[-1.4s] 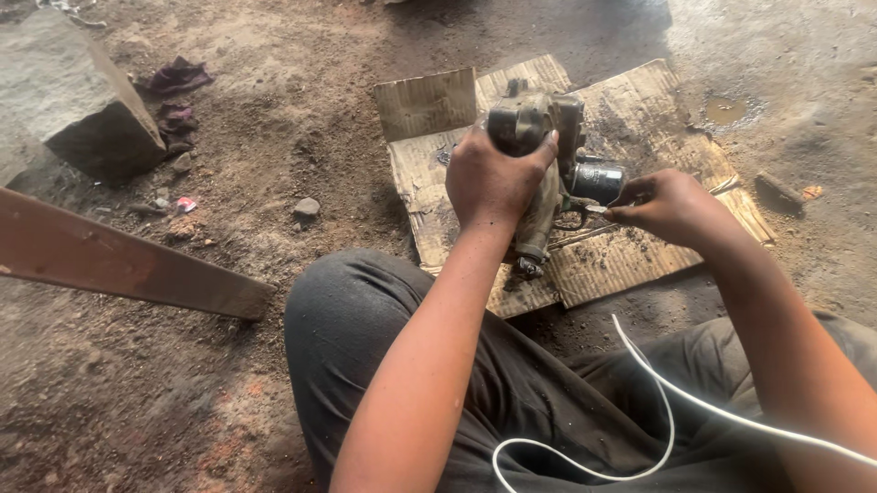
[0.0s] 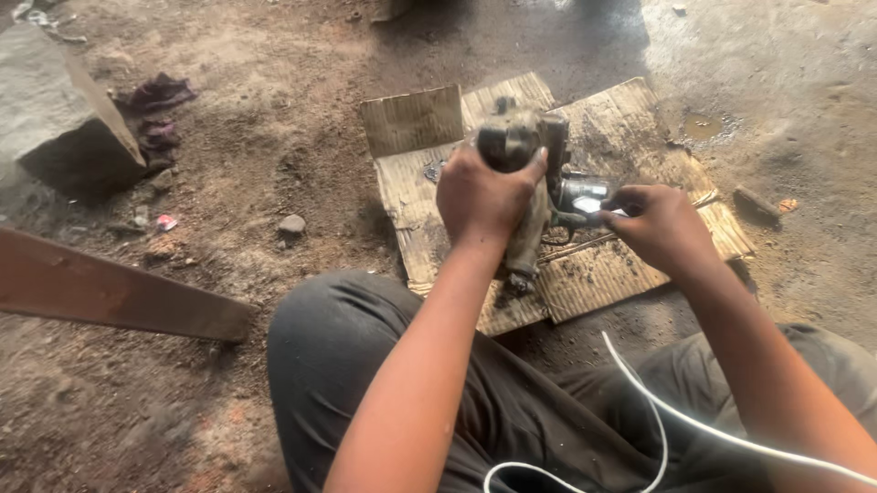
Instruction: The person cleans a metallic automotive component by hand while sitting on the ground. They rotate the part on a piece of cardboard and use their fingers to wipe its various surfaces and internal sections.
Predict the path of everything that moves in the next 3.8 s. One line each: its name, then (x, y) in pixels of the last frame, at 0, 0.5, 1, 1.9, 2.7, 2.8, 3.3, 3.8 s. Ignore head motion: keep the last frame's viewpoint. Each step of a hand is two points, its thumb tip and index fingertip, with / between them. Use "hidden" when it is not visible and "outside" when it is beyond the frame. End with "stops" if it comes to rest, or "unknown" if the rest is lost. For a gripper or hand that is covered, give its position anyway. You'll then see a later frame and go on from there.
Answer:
greasy metal automotive component: (532, 192) (548, 211) (543, 207) (560, 200) (548, 195) (551, 200) (545, 196) (552, 184)
small flat metal tool: (615, 214) (628, 224) (635, 215) hidden hidden hidden hidden hidden
left hand: (544, 151)/(506, 149) (555, 158)/(512, 162) (550, 163)/(509, 157) (580, 184)/(553, 160) (574, 160)/(535, 141) (566, 166)/(528, 138) stops
right hand: (599, 224)/(604, 218) (608, 219)/(618, 213) (620, 223)/(624, 208) (574, 240)/(583, 242) (565, 230)/(579, 233) (564, 227)/(581, 228) (574, 231)/(583, 227) (564, 230)/(580, 221)

